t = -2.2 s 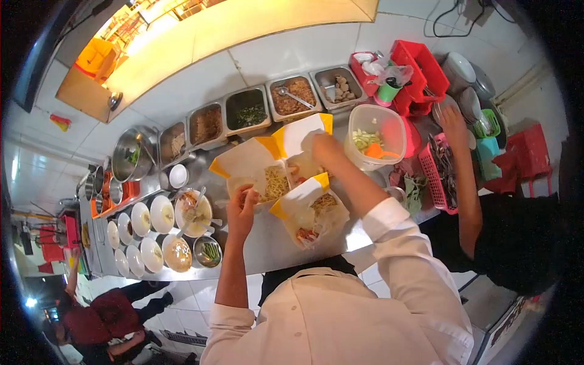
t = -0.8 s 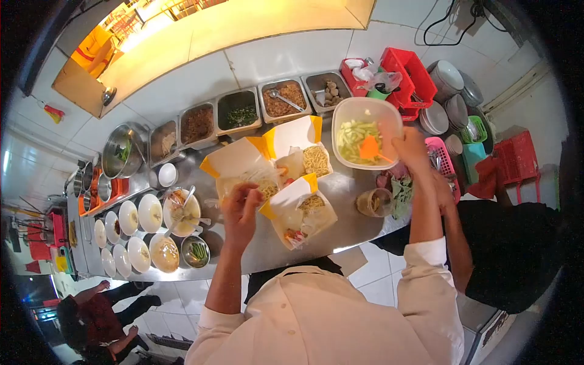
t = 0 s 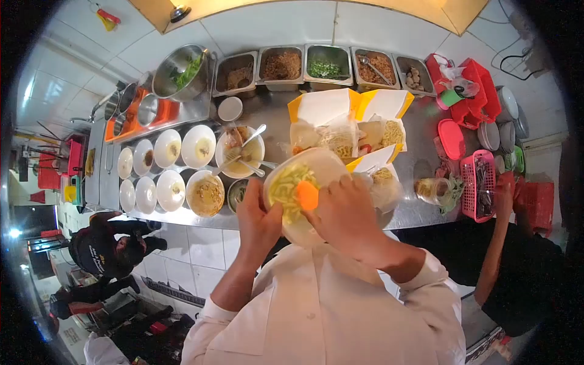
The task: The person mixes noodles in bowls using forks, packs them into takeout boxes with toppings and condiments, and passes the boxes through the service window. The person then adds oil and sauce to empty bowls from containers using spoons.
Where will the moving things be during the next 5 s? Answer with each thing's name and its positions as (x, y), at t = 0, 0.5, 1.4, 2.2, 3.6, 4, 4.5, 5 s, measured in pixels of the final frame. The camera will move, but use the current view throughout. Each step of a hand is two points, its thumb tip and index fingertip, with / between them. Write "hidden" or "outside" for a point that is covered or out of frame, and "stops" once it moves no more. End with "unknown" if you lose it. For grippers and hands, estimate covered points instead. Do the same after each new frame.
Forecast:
translucent plastic tub of chopped cucumber: (303, 190) (312, 208) (300, 193) (301, 203) (314, 188) (318, 191) (312, 193) (312, 194)
orange plastic spoon: (308, 195) (302, 199) (307, 202) (320, 138) (315, 201) (301, 195) (309, 209) (313, 210)
left hand: (276, 202)/(270, 197) (282, 212)/(277, 209) (273, 200)/(268, 195) (272, 213)/(265, 207) (289, 202)/(284, 190) (290, 204)/(285, 192) (285, 207)/(281, 195) (284, 206)/(282, 194)
right hand: (313, 204)/(326, 197) (311, 217)/(320, 218) (326, 200)/(339, 202) (330, 138)/(337, 135) (334, 201)/(343, 200) (321, 203)/(324, 200) (325, 207)/(336, 207) (331, 209)/(342, 209)

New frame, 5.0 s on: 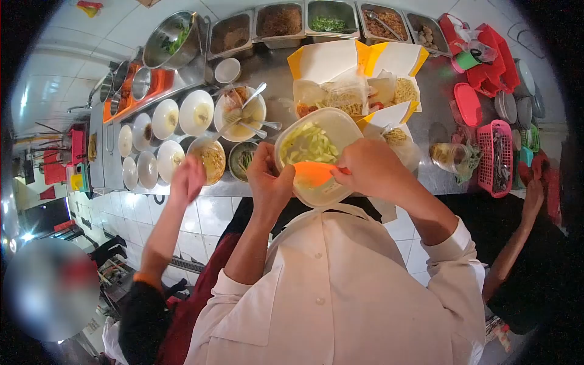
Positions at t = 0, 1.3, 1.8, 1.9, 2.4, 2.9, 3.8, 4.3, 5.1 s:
translucent plastic tub of chopped cucumber: (318, 155) (322, 163) (328, 167) (334, 168) (331, 165) (323, 160) (313, 163) (336, 160) (460, 97)
orange plastic spoon: (318, 172) (396, 88) (424, 91) (403, 138) (329, 179) (333, 175) (399, 147) (365, 164) (465, 111)
left hand: (286, 168)/(283, 156) (296, 177)/(289, 168) (301, 182)/(294, 178) (308, 182)/(300, 178) (303, 185)/(297, 179) (292, 175)/(285, 165) (281, 173)/(278, 161) (298, 155)/(298, 128) (462, 89)/(456, 83)
right hand: (339, 172)/(351, 172) (410, 91)/(417, 92) (447, 99)/(450, 109) (431, 139)/(434, 140) (347, 175)/(358, 173) (359, 173)/(370, 170) (415, 162)/(420, 161) (460, 152)/(458, 150) (479, 109)/(477, 111)

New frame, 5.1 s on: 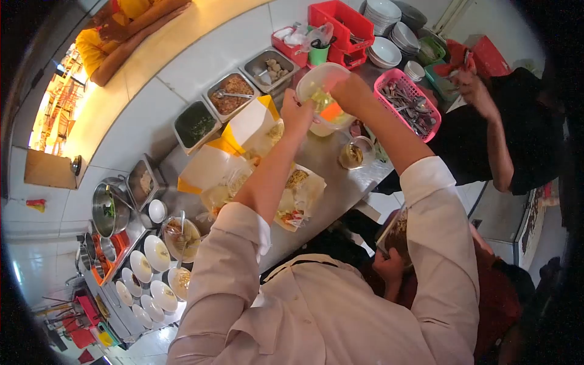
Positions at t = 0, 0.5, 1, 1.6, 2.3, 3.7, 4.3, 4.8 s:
orange plastic spoon: (332, 110) (350, 80) (360, 92) (241, 257) (226, 256) (218, 264) (228, 267) (236, 261)
small clear cup of pickled condiment: (355, 153) (360, 152) (358, 135) (255, 240) (254, 244) (245, 251) (241, 251) (242, 247)
left hand: (311, 100)/(302, 100) (361, 162)/(350, 130) (357, 161)/(343, 121) (250, 262)/(223, 243) (240, 267)/(213, 250) (239, 270)/(215, 253) (235, 270)/(210, 254) (235, 268)/(211, 250)
right hand: (342, 97)/(343, 99) (366, 88)/(372, 79) (378, 113)/(387, 99) (257, 261)/(264, 256) (226, 187)/(236, 178) (227, 275)/(230, 270) (243, 271)/(250, 265) (253, 265)/(259, 261)

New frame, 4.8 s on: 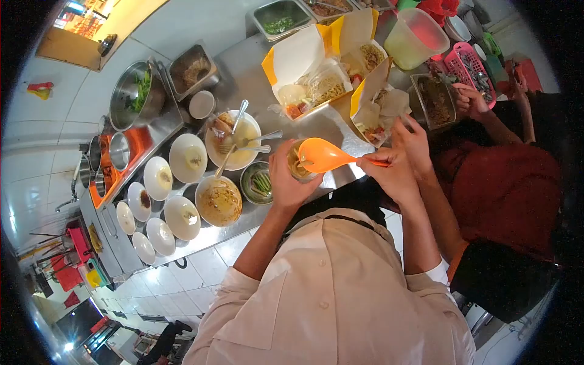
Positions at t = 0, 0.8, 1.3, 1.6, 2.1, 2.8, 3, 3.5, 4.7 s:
orange plastic spoon: (332, 157) (383, 128) (386, 128) (375, 149) (317, 165) (331, 168) (335, 165) (341, 145) (308, 147)
small clear cup of pickled condiment: (304, 162) (305, 165) (308, 165) (310, 164) (315, 168) (315, 175) (316, 174) (313, 164) (308, 158)
left hand: (319, 172)/(295, 141) (321, 178)/(294, 148) (322, 178)/(297, 147) (324, 177)/(300, 145) (328, 182)/(307, 148) (329, 186)/(313, 150) (329, 188)/(312, 150) (328, 178)/(304, 146) (327, 169)/(300, 139)
right hand: (360, 163)/(362, 162) (406, 141)/(404, 144) (404, 141)/(407, 142) (407, 152)/(410, 150) (327, 177)/(336, 176) (361, 168)/(361, 169) (366, 166)/(365, 167) (375, 150)/(373, 152) (312, 164)/(323, 159)

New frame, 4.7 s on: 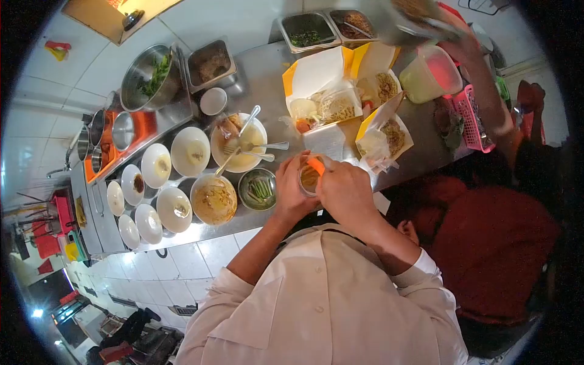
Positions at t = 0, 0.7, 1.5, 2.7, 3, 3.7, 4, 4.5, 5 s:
orange plastic spoon: (315, 165) (334, 172) (324, 185) (344, 173) (342, 171) (385, 86) (391, 85) (321, 173) (330, 174)
small clear cup of pickled condiment: (311, 175) (309, 176) (318, 181) (315, 177) (313, 174) (315, 173) (318, 172) (322, 170) (315, 176)
right hand: (315, 182)/(327, 179) (360, 176)/(361, 176) (339, 192)/(349, 188) (373, 180)/(374, 180) (373, 179)/(374, 178) (398, 91)/(408, 91) (412, 99)/(419, 97) (327, 184)/(337, 181) (358, 178)/(361, 177)

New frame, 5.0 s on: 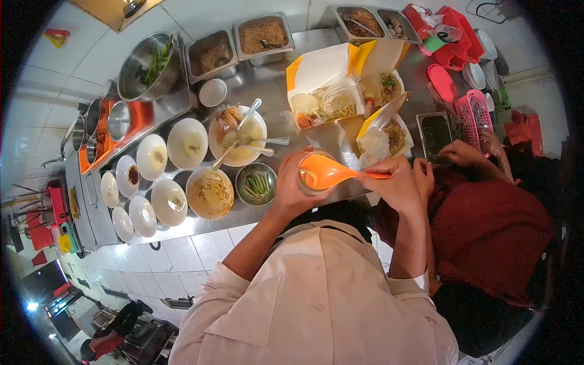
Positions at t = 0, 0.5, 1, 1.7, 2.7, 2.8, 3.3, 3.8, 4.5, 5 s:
orange plastic spoon: (332, 172) (334, 174) (333, 174) (342, 106) (398, 86) (377, 109) (323, 175) (356, 182) (434, 142) (436, 82)
small clear cup of pickled condiment: (316, 173) (318, 172) (320, 176) (315, 175) (310, 171) (309, 171) (320, 177) (349, 183) (441, 145) hidden
left hand: (330, 187)/(310, 151) (328, 186)/(310, 151) (329, 188)/(312, 154) (325, 189)/(307, 157) (323, 187)/(301, 152) (322, 186)/(299, 152) (333, 194)/(316, 158) (354, 209)/(347, 163) (333, 195)/(332, 177) (314, 196)/(312, 186)
right hand: (360, 178)/(363, 177) (365, 179)/(366, 178) (368, 176)/(367, 177) (360, 117)/(363, 120) (413, 101)/(421, 104) (409, 126)/(413, 128) (342, 183)/(350, 162) (364, 188)/(360, 169) (438, 157)/(441, 147) (442, 80)/(439, 80)

